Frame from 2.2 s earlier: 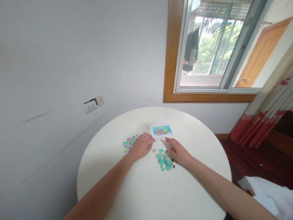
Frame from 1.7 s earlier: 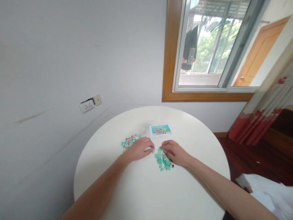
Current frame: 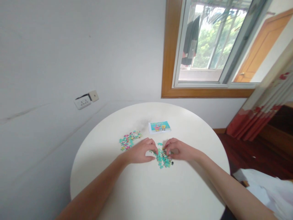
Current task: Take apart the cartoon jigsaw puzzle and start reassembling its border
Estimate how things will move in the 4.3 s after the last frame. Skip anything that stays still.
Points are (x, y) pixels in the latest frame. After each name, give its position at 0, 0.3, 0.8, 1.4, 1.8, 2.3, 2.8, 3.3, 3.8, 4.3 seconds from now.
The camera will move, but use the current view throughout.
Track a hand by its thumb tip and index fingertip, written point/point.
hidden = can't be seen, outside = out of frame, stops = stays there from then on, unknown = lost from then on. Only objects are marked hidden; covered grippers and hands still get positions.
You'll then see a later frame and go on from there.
left hand: (154, 159)/(157, 155) (155, 157)/(158, 152) (156, 156)/(158, 153) (156, 151)/(158, 150) (160, 150)/(160, 145) (159, 149)/(159, 144) (153, 144)/(152, 141) (158, 150)/(158, 146) (164, 154)/(162, 150) (163, 156)/(165, 150)
right hand: (169, 158)/(167, 157) (169, 158)/(164, 155) (168, 158)/(168, 155) (167, 151)/(169, 151) (164, 146)/(165, 145) (163, 145)/(163, 146) (168, 143)/(164, 141) (175, 149)/(167, 150) (176, 160)/(170, 153) (175, 154)/(172, 152)

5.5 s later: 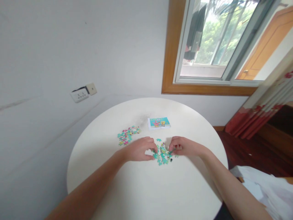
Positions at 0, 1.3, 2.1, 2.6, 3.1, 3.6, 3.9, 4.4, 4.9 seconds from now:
teal corner puzzle piece: hidden hidden hidden (160, 149) (152, 135) (150, 138) stops
left hand: (155, 159)/(157, 155) (157, 154)/(163, 152) (160, 155)/(163, 151) (161, 150)/(161, 149) (152, 136)/(153, 135) (148, 137)/(152, 135) (149, 139)/(151, 137) (150, 138)/(151, 136) (148, 141)/(151, 141)
right hand: (174, 154)/(170, 153) (171, 156)/(168, 155) (169, 155)/(164, 152) (166, 151)/(163, 151) (167, 144)/(163, 142) (167, 143)/(162, 140) (169, 142)/(161, 136) (164, 145)/(158, 140) (168, 144)/(160, 142)

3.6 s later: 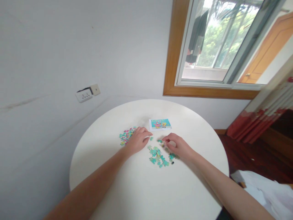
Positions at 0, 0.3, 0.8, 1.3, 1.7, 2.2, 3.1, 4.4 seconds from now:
teal puzzle piece: (159, 141) (159, 141) (160, 141) (161, 146) (161, 149) stops
left hand: (149, 138)/(153, 136) (150, 140)/(152, 138) (151, 139)/(152, 137) (149, 142)/(152, 142) (148, 150)/(152, 149) (147, 148)/(153, 148) (152, 157)/(156, 154) (152, 152)/(154, 152)
right hand: (168, 145)/(163, 142) (170, 144)/(162, 137) (165, 146)/(159, 142) (169, 146)/(161, 143) (168, 149)/(161, 149) (161, 160)/(159, 154) (176, 147)/(170, 145) (180, 148)/(179, 147)

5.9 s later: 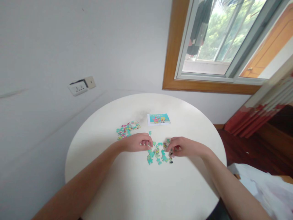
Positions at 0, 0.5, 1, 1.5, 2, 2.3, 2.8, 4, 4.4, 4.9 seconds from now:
left hand: (150, 148)/(152, 148) (150, 149)/(152, 148) (150, 149)/(152, 148) (147, 141)/(148, 141) (146, 143)/(148, 143) (146, 145)/(148, 145) (143, 149)/(149, 146) (144, 152)/(148, 147) stops
right hand: (172, 156)/(167, 153) (170, 158)/(167, 157) (173, 156)/(169, 154) (170, 162)/(167, 160) (168, 163)/(164, 159) (162, 155)/(159, 153) (155, 157)/(153, 153) (151, 154)/(150, 148) (152, 152)/(150, 151) (153, 151)/(151, 149)

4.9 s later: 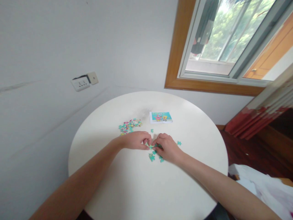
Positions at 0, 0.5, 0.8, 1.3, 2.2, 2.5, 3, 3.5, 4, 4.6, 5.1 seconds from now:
green edge puzzle piece: (152, 147) (151, 146) (152, 146) (151, 145) (155, 130) stops
left hand: (148, 149)/(149, 146) (148, 149)/(150, 145) (148, 149)/(150, 145) (147, 149)/(149, 146) (151, 133)/(152, 129) (151, 133)/(152, 130) (151, 133)/(152, 130) (151, 132)/(152, 129) (150, 131)/(151, 129) (149, 131)/(151, 128) (151, 132)/(152, 130)
right hand: (154, 148)/(152, 146) (154, 148)/(152, 145) (153, 149)/(152, 145) (153, 149)/(151, 144) (157, 129)/(159, 133) (157, 129)/(158, 133) (157, 129)/(158, 133) (157, 128)/(157, 130) (158, 131)/(156, 129) (162, 124)/(157, 123) (178, 138)/(172, 137)

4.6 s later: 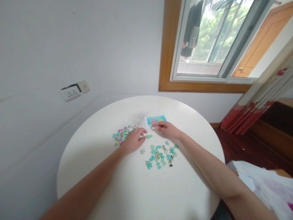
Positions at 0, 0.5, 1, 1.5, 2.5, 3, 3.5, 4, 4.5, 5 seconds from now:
right hand: (158, 128)/(153, 128) (174, 142)/(169, 141) (178, 142)/(174, 142) (177, 149)/(172, 148) (162, 156)/(157, 157) (164, 147)/(160, 149) (166, 148)/(162, 150) (177, 148)/(171, 146) (178, 148)/(173, 150) (176, 146)/(173, 147)

